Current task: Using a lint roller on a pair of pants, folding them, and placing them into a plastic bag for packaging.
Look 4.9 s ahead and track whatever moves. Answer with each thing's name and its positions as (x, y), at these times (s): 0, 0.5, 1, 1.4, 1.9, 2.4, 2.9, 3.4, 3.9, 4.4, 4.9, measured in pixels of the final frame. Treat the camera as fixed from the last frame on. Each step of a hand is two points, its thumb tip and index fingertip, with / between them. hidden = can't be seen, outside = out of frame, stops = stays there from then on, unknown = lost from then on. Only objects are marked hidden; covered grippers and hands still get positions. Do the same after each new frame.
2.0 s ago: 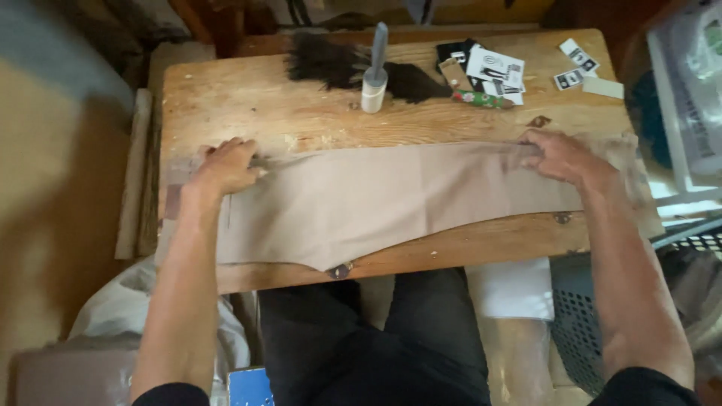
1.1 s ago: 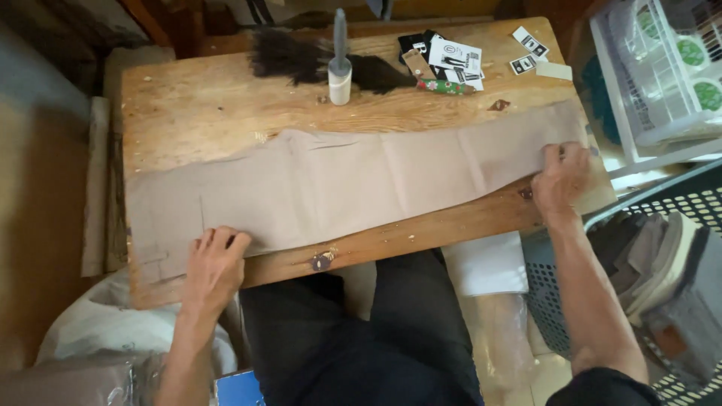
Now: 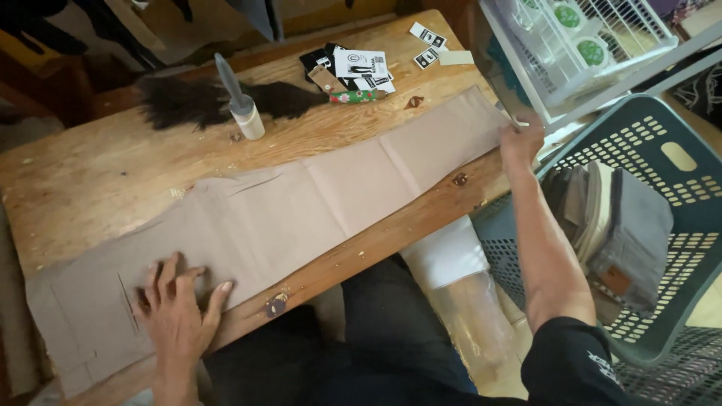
beige pants: (282, 220) (280, 217) (285, 215) (289, 213) (288, 208) (289, 209) (285, 211) (292, 210) (295, 201) (298, 205) (272, 218)
left hand: (225, 283)/(196, 278) (224, 282)/(191, 254) (204, 282)/(181, 262) (204, 283)/(174, 258) (249, 229)/(227, 200) (241, 212)/(227, 182) (249, 211)/(230, 184) (250, 209)/(229, 180) (245, 250)/(206, 222) (209, 279)/(152, 261) (289, 215)/(299, 197)
right hand: (511, 127)/(517, 117) (500, 127)/(499, 132) (507, 125)/(511, 119) (509, 121)/(523, 109) (482, 117)/(501, 98) (286, 212)/(280, 172) (458, 106)/(472, 89) (342, 226)/(332, 198) (417, 135)/(441, 113) (474, 120)/(523, 113) (425, 151)/(431, 133)

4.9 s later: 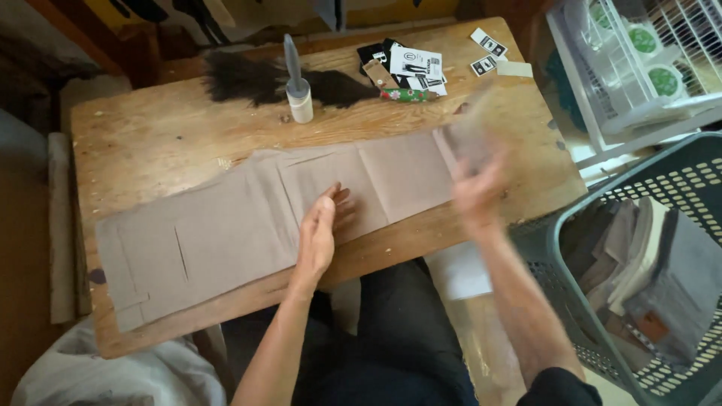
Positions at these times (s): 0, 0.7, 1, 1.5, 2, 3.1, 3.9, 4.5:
beige pants: (310, 201) (274, 216) (326, 198) (362, 179) (348, 183) (329, 196) (316, 197) (317, 197)
left hand: (328, 200)/(339, 185) (266, 208)/(253, 204) (321, 205)/(307, 205) (321, 197)/(308, 203) (261, 213)/(252, 208) (244, 225)/(226, 217) (230, 228)/(198, 211) (316, 220)/(304, 185)
right hand: (472, 158)/(482, 140) (355, 233)/(376, 230) (423, 202)/(440, 204) (437, 201)/(456, 204) (403, 226)/(423, 218) (436, 210)/(436, 220) (378, 170)/(394, 140) (328, 202)/(327, 169)

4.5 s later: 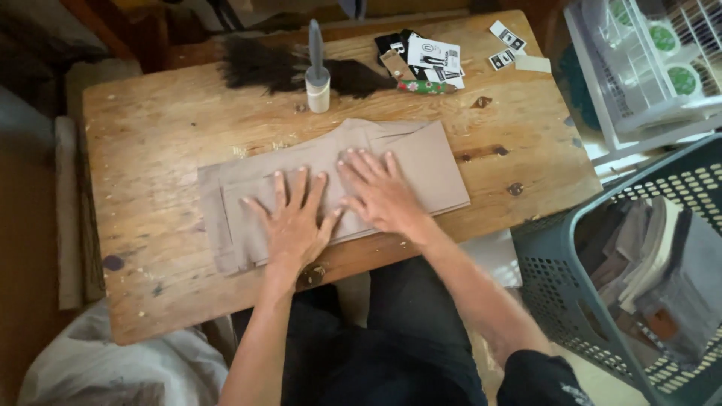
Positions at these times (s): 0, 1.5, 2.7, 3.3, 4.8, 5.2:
beige pants: (336, 189) (342, 190) (339, 191) (359, 185) (347, 193) (347, 193)
clear plastic bag: hidden hidden hidden (517, 301) (469, 321) (397, 252)
left hand: (336, 213)/(323, 177) (293, 197)/(253, 166) (280, 225)/(233, 197) (290, 215)/(250, 193) (302, 242)/(291, 228) (332, 242)/(316, 218)
right hand: (347, 194)/(346, 161) (364, 218)/(366, 183) (436, 190)/(461, 166) (507, 315)/(514, 302) (458, 268)/(469, 253) (345, 225)/(347, 201)

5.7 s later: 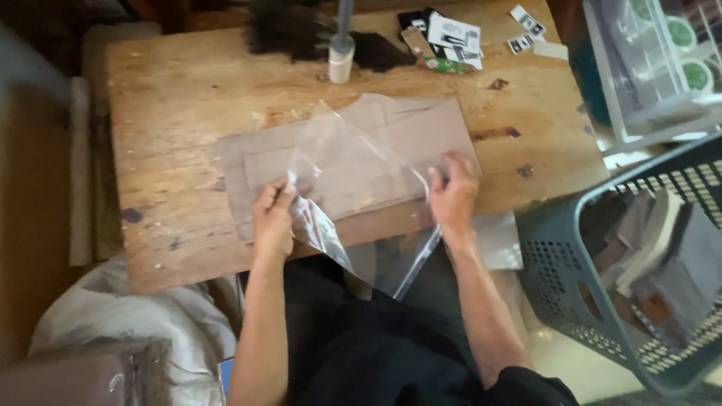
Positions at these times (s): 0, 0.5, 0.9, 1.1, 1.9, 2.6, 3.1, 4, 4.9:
clear plastic bag: (361, 197) (345, 189) (323, 171) (322, 172) (320, 169) (304, 169) (306, 172) (300, 174) (301, 178)
left hand: (297, 185)/(298, 176) (266, 185)/(267, 178) (239, 185)/(236, 175) (239, 183)/(240, 180) (231, 216)/(226, 205) (210, 188)/(189, 175) (268, 169)/(236, 139) (293, 166)/(254, 125) (369, 153)/(364, 109)
right hand: (430, 169)/(439, 157) (426, 183)/(439, 167) (406, 130)/(423, 123) (394, 131)/(410, 123) (391, 108)/(405, 88) (367, 111)/(377, 89) (364, 111)/(365, 99) (435, 122)/(452, 109) (402, 173)/(422, 153)

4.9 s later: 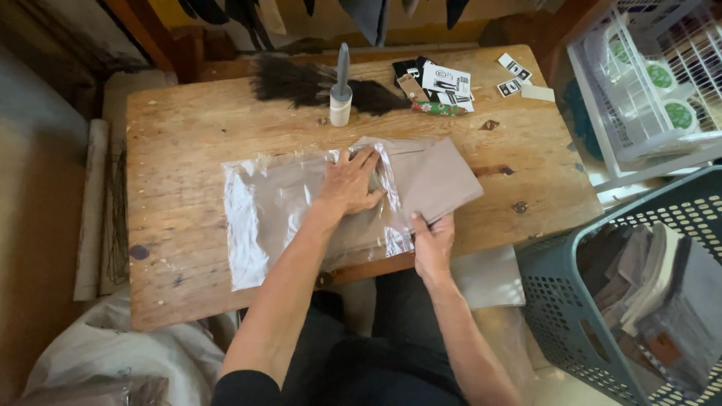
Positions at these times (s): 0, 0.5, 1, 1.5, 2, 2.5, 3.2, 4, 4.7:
beige pants: (378, 197) (379, 197) (375, 194) (352, 194) (325, 201) (326, 202) (328, 202) (330, 203) (321, 203)
clear plastic bag: (316, 214) (291, 221) (253, 243) stops
lint roller with gray handle: (341, 94) (341, 94) (341, 94) (341, 94) (341, 94) (341, 94) (280, 85) (312, 88) (312, 88)
left hand: (381, 194)/(378, 154) (359, 200)/(354, 163) (370, 145)/(369, 144) (353, 113)/(368, 136) (325, 160)/(313, 146) (290, 155)/(273, 138) (297, 121)/(271, 96) (320, 169)/(313, 159) (328, 214)/(322, 180)
right hand: (412, 214)/(431, 196) (414, 214)/(424, 207) (391, 223)/(428, 199) (397, 232)/(388, 220) (383, 235)/(364, 219) (343, 173)/(351, 146) (325, 182)/(345, 147) (328, 185)/(346, 147) (336, 189)/(348, 162)

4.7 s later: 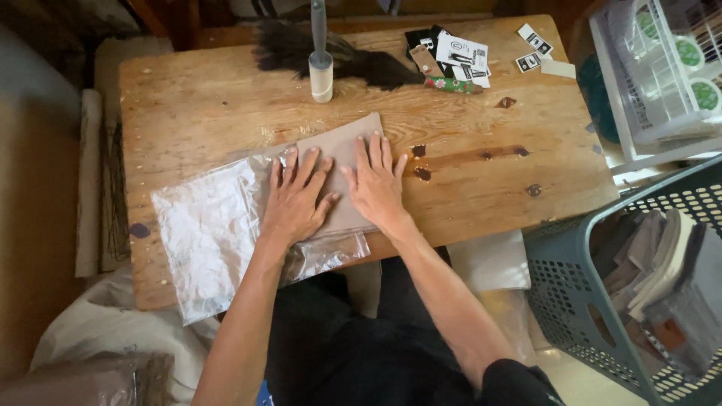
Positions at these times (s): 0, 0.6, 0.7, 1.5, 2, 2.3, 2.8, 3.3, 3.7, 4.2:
beige pants: (329, 186) (360, 190) (374, 185) (417, 215) (428, 203) stops
clear plastic bag: (257, 228) (297, 237) (294, 231) (249, 227) (243, 219) (243, 208) (248, 203) (252, 206) (252, 201) (229, 195)
left hand: (337, 198)/(331, 162) (320, 216)/(296, 170) (314, 218)/(289, 172) (319, 206)/(303, 174) (310, 201)/(297, 159) (313, 189)/(308, 158) (333, 184)/(323, 161) (339, 180)/(330, 169) (335, 182)/(327, 178) (315, 194)/(301, 187)
right hand: (345, 171)/(358, 143) (383, 164)/(398, 131) (403, 160)/(417, 128) (392, 212)/(384, 176) (370, 200)/(385, 148) (368, 182)/(385, 149) (359, 194)/(373, 147) (365, 172)/(373, 154) stops

